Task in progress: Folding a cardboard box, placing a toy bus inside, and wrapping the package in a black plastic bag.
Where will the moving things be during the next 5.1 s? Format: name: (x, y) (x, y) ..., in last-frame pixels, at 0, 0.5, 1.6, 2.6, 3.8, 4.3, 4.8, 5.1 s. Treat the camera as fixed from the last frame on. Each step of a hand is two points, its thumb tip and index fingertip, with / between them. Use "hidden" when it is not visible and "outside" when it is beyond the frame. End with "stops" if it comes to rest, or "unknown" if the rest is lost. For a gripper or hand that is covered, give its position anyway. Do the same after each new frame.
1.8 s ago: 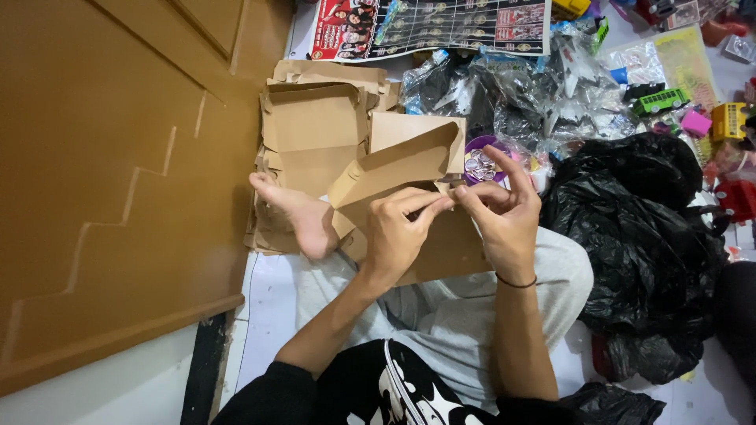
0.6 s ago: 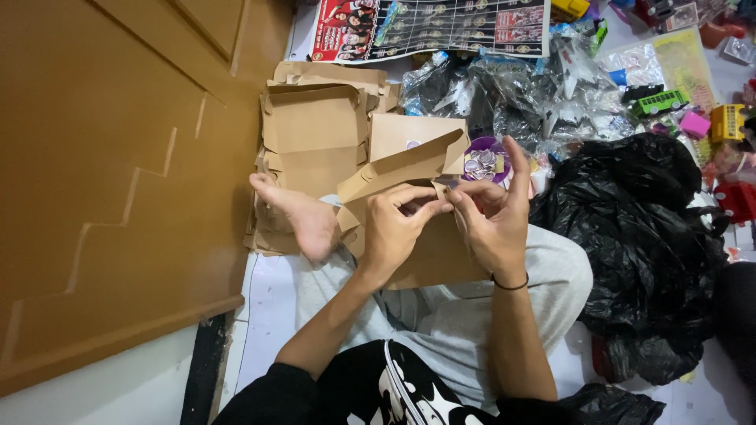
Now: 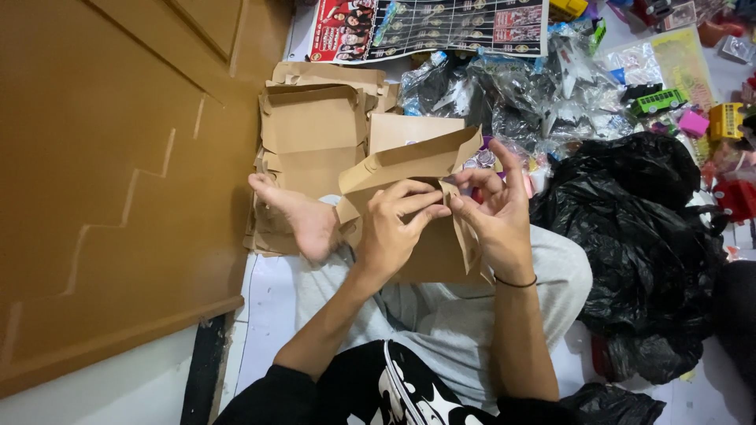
brown cardboard clamshell box: (418, 205) (421, 203) (420, 206) (423, 210) (416, 191) (458, 247) (424, 199) (399, 177)
left hand: (448, 207)/(447, 195) (445, 210)/(448, 200) (446, 212)/(443, 193) (443, 214)/(445, 201) (378, 175)/(346, 177) (384, 208)/(371, 167) (312, 190)/(313, 196) (295, 177)/(301, 198)
right hand: (448, 200)/(493, 140) (444, 205)/(484, 147) (443, 202)/(484, 150) (444, 203)/(486, 153) (473, 217)/(488, 188) (508, 211)/(504, 172) (612, 135)/(612, 93) (531, 176)/(508, 167)

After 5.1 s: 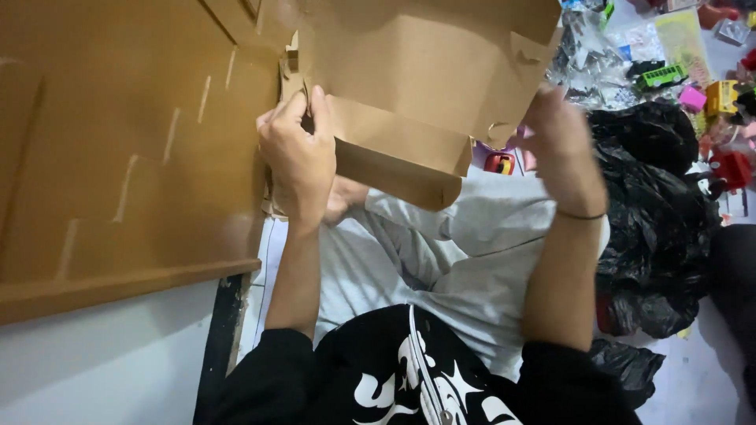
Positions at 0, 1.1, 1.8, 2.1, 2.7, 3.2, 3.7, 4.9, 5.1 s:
brown cardboard clamshell box: (419, 94) (418, 108) (423, 106) (422, 107) (426, 108) (435, 116) (427, 114) (414, 123) (413, 123)
left hand: (319, 91)/(323, 117) (483, 153)/(453, 141) (454, 151)/(450, 157) (459, 146)/(449, 154) (457, 134)/(451, 142) (455, 172)/(436, 112) (456, 175)/(442, 126) (459, 134)/(458, 137) (454, 134)/(456, 137)
right hand: (545, 93)/(522, 90) (478, 117)/(471, 120) (490, 119)/(492, 111) (486, 127)/(489, 124) (496, 121)/(494, 117) (500, 124)/(497, 113) (496, 119)/(499, 122) (484, 126)/(483, 120) (477, 128)/(479, 121)

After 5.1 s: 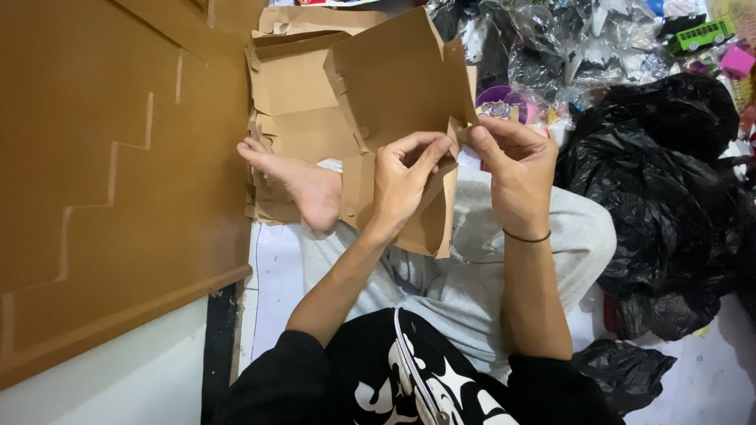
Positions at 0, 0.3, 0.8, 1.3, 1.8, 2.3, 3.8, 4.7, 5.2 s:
brown cardboard clamshell box: (402, 128) (398, 127) (398, 130) (398, 128) (395, 131) (389, 136) (391, 152) (418, 149) (419, 156)
left hand: (448, 140)/(452, 141) (447, 141)/(449, 141) (450, 144)/(450, 146) (455, 145)/(453, 150) (456, 151)/(451, 147) (453, 149)/(449, 141) (459, 161)/(458, 165) (344, 136)/(337, 110) (341, 136)/(319, 101)
right hand: (476, 131)/(479, 121) (470, 133)/(474, 122) (466, 134)/(470, 124) (467, 135)/(470, 126) (454, 143)/(461, 133) (454, 143)/(449, 136) (457, 130)/(457, 102) (488, 139)/(476, 135) (478, 133)/(477, 121)

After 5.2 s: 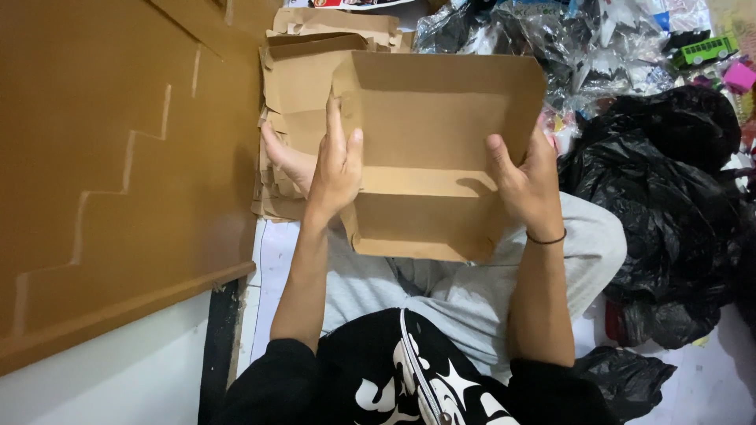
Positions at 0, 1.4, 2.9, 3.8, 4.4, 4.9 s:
brown cardboard clamshell box: (432, 158) (434, 191) (431, 204) (415, 186) stops
left hand: (356, 136)/(335, 101) (385, 127)/(392, 111) (359, 139)/(381, 148) (332, 133)/(319, 100) (484, 160)/(452, 134) (469, 137)/(461, 135)
right hand: (492, 138)/(491, 126) (513, 128)/(516, 115) (481, 155)/(503, 120) (511, 128)/(504, 129) (506, 123)/(497, 126) (496, 130)/(490, 128)

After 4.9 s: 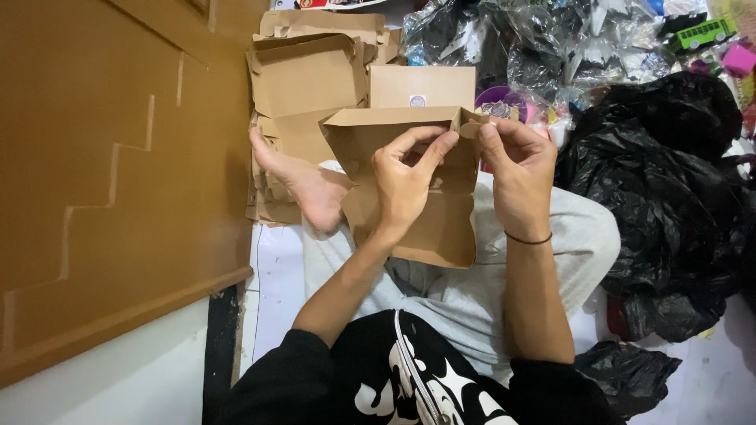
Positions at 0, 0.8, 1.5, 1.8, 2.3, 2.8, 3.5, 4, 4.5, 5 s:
left hand: (456, 136)/(449, 134) (462, 140)/(453, 139) (488, 142)/(470, 127) (467, 134)/(461, 128) (470, 132)/(456, 120) (467, 144)/(460, 131) (461, 133)/(459, 133) (470, 145)/(470, 140) (387, 144)/(393, 139) (357, 144)/(353, 112)
right hand: (484, 128)/(478, 126) (474, 127)/(471, 130) (477, 133)/(474, 129) (476, 134)/(475, 127) (465, 142)/(465, 126) (455, 143)/(477, 109) (467, 136)/(482, 104) (469, 135)/(483, 103) (484, 129)/(483, 101) (507, 122)/(492, 101)

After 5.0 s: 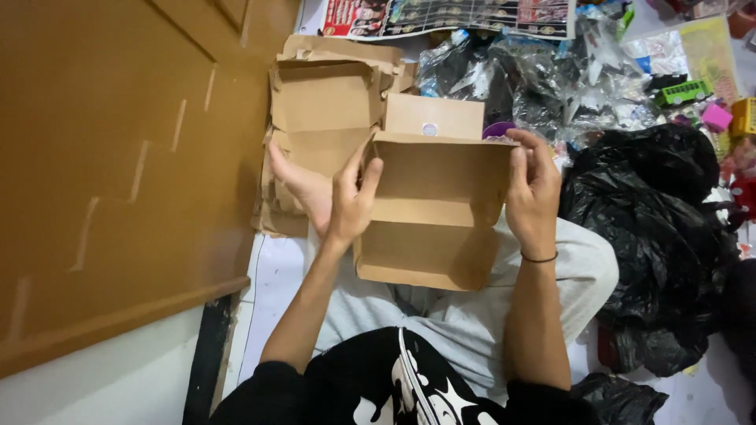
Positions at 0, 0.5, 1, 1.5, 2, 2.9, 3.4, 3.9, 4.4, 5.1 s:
left hand: (380, 161)/(378, 132) (387, 166)/(385, 133) (376, 165)/(380, 149) (381, 158)/(386, 150) (391, 159)/(394, 155) (402, 165)/(396, 164) (413, 173)/(382, 132) (396, 163)/(397, 141) (347, 151)/(343, 131) (380, 153)/(383, 136)
right hand: (520, 151)/(507, 132) (415, 182)/(419, 181) (401, 158)/(405, 155) (401, 165)/(403, 162) (408, 162)/(411, 162) (411, 164)/(411, 160) (414, 163)/(412, 162) (410, 173)/(412, 162) (522, 172)/(551, 138) (522, 186)/(510, 143)

